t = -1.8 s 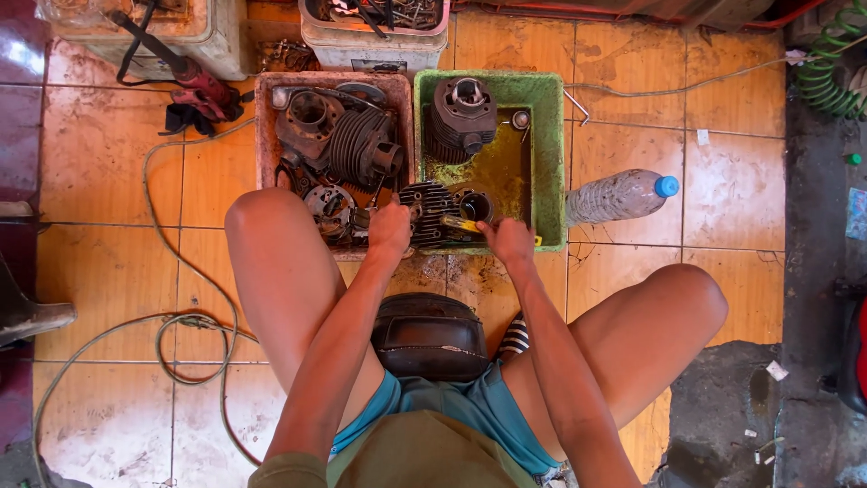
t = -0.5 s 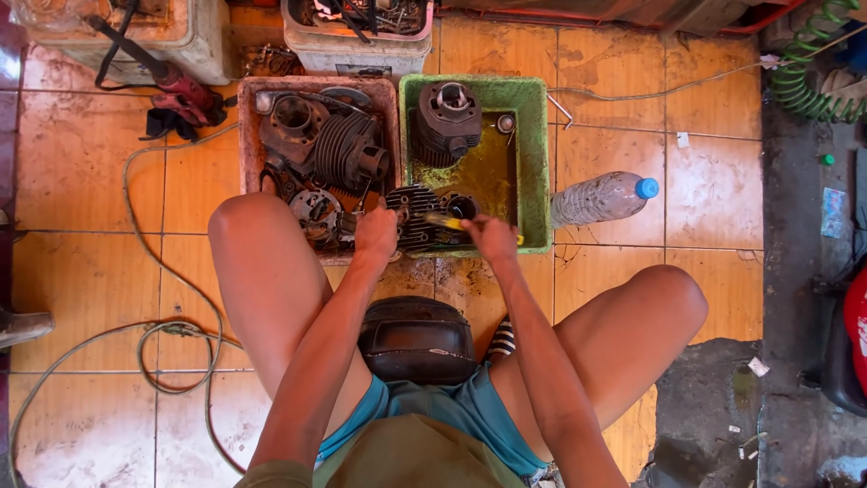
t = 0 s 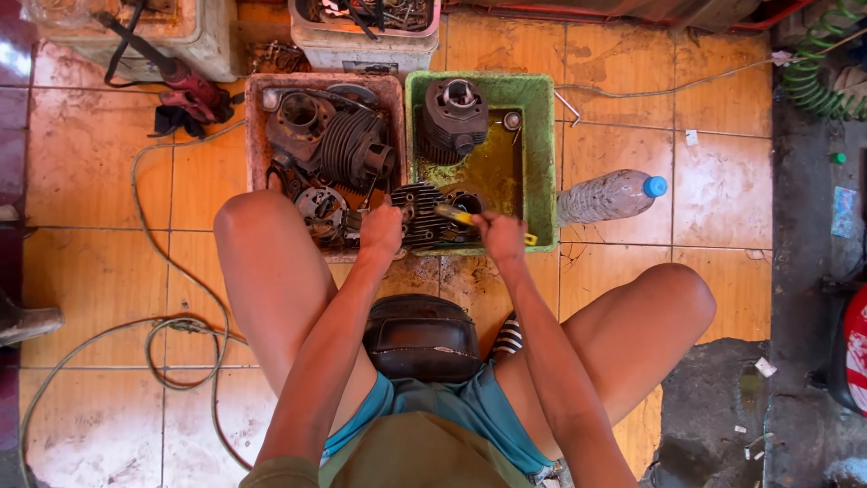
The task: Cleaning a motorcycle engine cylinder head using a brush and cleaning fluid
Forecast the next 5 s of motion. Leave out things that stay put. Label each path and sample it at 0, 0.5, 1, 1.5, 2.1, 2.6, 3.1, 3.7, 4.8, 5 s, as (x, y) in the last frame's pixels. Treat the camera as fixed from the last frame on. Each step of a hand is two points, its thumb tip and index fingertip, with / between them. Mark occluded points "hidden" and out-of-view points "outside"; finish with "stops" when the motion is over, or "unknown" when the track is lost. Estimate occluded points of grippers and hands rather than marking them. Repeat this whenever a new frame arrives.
right hand: (467, 218)/(477, 220) (458, 213)/(462, 219) (480, 215)/(483, 223) (454, 219)/(458, 225) (469, 219)/(472, 224) (472, 216)/(474, 225) (467, 220)/(469, 227) (478, 219)/(483, 225) (473, 219)/(482, 225) (470, 219)/(476, 221)

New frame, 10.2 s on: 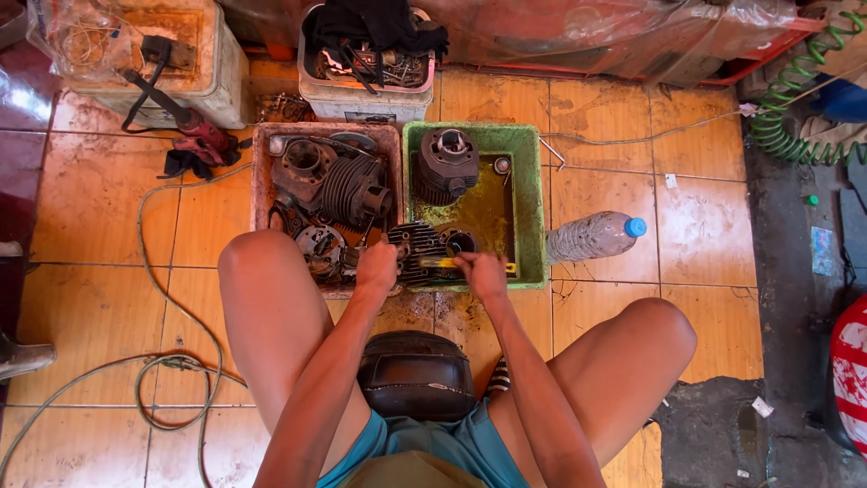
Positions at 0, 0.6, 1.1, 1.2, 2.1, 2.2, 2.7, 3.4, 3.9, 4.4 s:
right hand: (454, 262)/(457, 260) (456, 260)/(460, 262) (455, 259)/(458, 265) (447, 257)/(451, 261) (453, 265)/(454, 267) (455, 264)/(455, 266) (438, 266)/(446, 273) (440, 261)/(451, 267) (447, 264)/(459, 270) (442, 256)/(451, 263)

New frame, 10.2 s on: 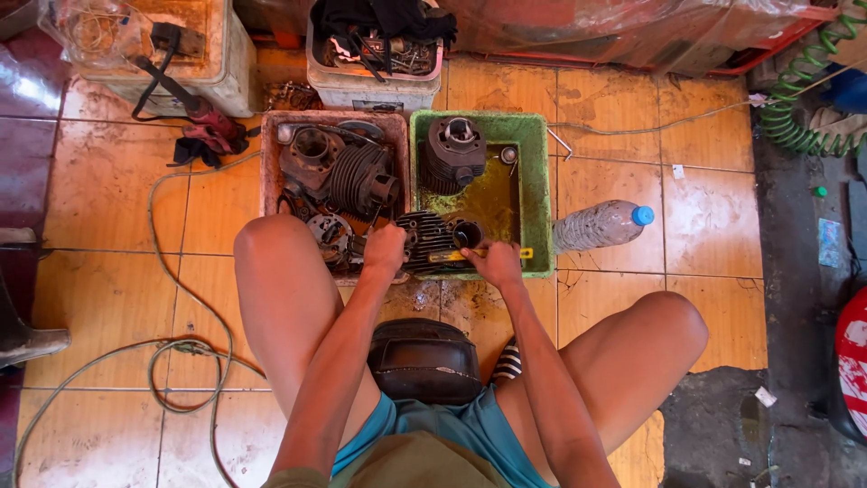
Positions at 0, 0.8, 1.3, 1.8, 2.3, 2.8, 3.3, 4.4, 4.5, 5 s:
right hand: (461, 249)/(476, 255) (447, 252)/(459, 252) (458, 249)/(468, 253) (466, 247)/(474, 251) (447, 248)/(456, 252) (464, 247)/(479, 255) (464, 248)/(474, 255) (453, 245)/(461, 249) (466, 243)/(476, 249) (456, 240)/(465, 243)

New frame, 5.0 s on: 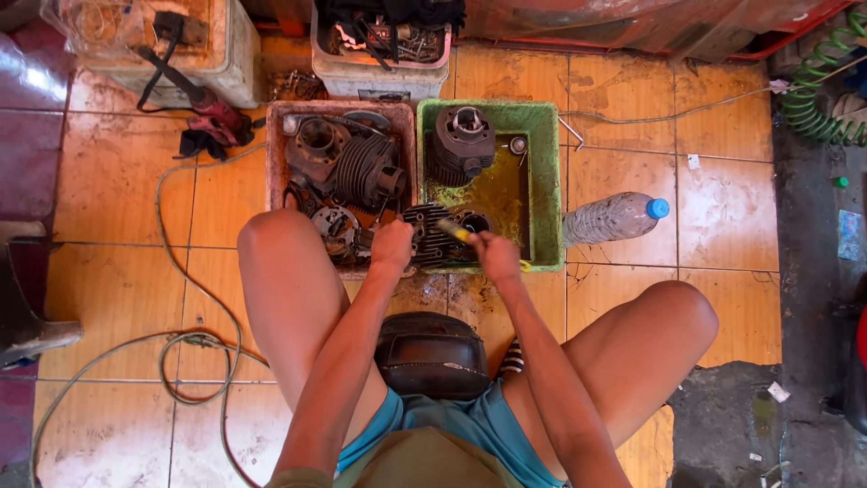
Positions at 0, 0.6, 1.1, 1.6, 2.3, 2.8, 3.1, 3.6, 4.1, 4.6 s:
yellow-handled brush: (474, 241) (471, 247) (451, 244) (443, 249) (460, 260) (466, 266) (471, 269) (461, 273) (470, 269) (468, 271)
left hand: (414, 254)/(406, 242) (412, 261)/(403, 242) (409, 258)/(408, 237) (405, 259)/(404, 237) (400, 272)/(397, 244) (414, 264)/(406, 234) (419, 253)/(416, 220) (427, 247)/(432, 217) (426, 255)/(429, 218) (427, 255)/(428, 220)
right hand: (466, 239)/(474, 242) (464, 248)/(473, 265) (447, 267)/(464, 251) (443, 267)/(458, 271) (454, 259)/(467, 264) (451, 267)/(459, 263) (459, 277)/(468, 273) (449, 273)/(456, 269) (470, 272)/(476, 267) (467, 278)/(470, 267)

